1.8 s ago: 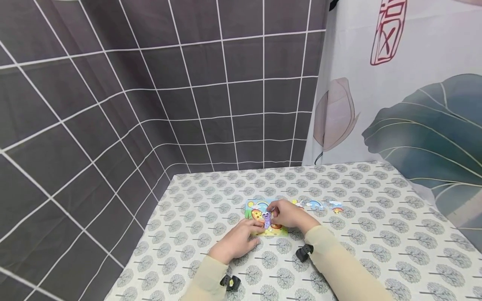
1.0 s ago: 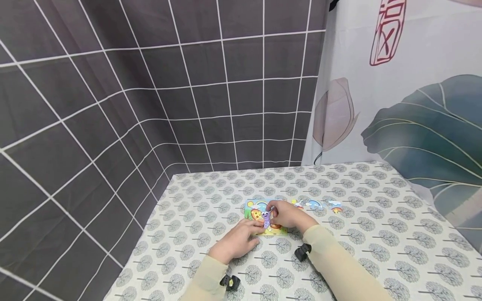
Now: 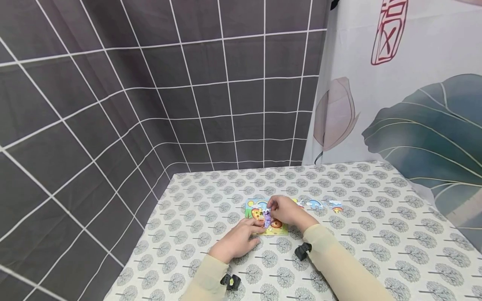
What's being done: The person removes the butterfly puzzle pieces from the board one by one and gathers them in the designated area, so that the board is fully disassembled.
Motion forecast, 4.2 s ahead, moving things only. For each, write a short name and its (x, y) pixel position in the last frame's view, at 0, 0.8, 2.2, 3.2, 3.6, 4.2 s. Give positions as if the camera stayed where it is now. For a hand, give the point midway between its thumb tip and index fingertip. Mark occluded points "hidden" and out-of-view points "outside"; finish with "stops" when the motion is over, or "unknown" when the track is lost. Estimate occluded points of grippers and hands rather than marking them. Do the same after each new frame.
puzzle piece with purple butterfly face: (267, 213) (266, 213) (300, 214) (321, 218) stops
right hand: (273, 213) (274, 213) (306, 214) (328, 219) stops

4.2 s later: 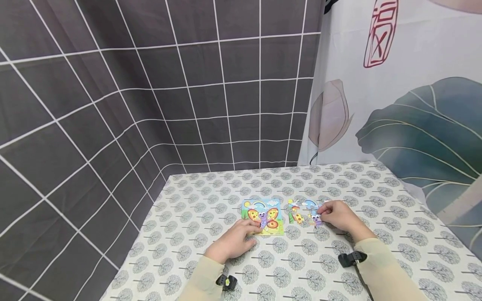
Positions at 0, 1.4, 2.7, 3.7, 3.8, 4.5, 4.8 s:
puzzle piece with yellow upper wing: (275, 215) (275, 214) (273, 212) (286, 209) (289, 208) (311, 209) (321, 213)
left hand: (263, 237) (273, 240) stops
right hand: (324, 218) (283, 217) (279, 212) (293, 207) (297, 208) (319, 208) (330, 212)

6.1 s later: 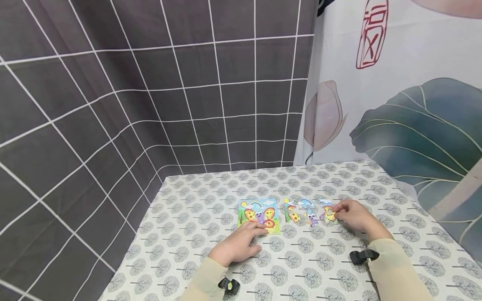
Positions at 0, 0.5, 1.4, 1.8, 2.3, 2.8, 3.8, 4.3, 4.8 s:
left hand: (268, 240) (265, 234) (245, 227) stops
right hand: (339, 215) (333, 213) (287, 212) (266, 217) (254, 224) (254, 228) (255, 224) stops

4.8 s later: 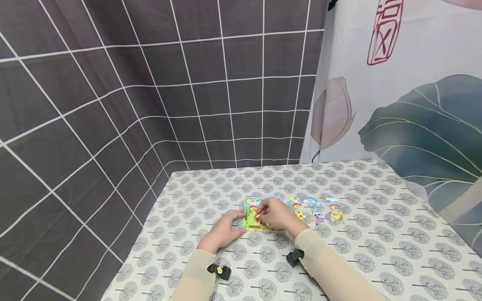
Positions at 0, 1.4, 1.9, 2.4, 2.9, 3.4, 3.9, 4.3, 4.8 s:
green corner puzzle piece: (253, 221) (297, 234) stops
right hand: (261, 219) (305, 234) (306, 234) (307, 233) (293, 224) (274, 223) stops

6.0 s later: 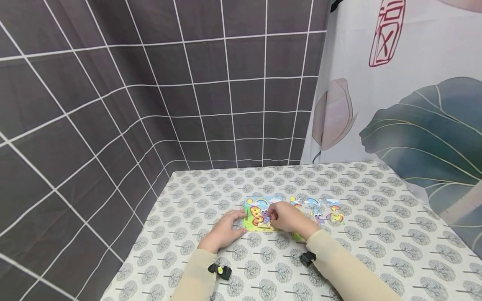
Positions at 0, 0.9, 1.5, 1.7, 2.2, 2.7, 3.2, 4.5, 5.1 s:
puzzle piece with purple butterfly tail: (264, 222) (304, 221) (317, 223) (318, 228) (321, 231) (321, 232) (321, 232) hidden hidden
right hand: (274, 222) (313, 223) (328, 227) (328, 231) (333, 235) (332, 236) (329, 232) (280, 224) (281, 225)

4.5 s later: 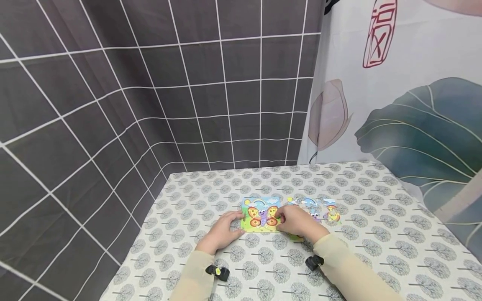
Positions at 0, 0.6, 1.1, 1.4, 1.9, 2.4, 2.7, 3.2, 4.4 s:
corner puzzle piece with orange wing: (274, 224) (274, 224) (275, 222) (274, 221) (275, 220) (289, 219) (304, 219) (324, 224) (340, 231)
right hand: (278, 224) (279, 225) (280, 223) (281, 221) (283, 219) (298, 217) (312, 218) (331, 222) (349, 230)

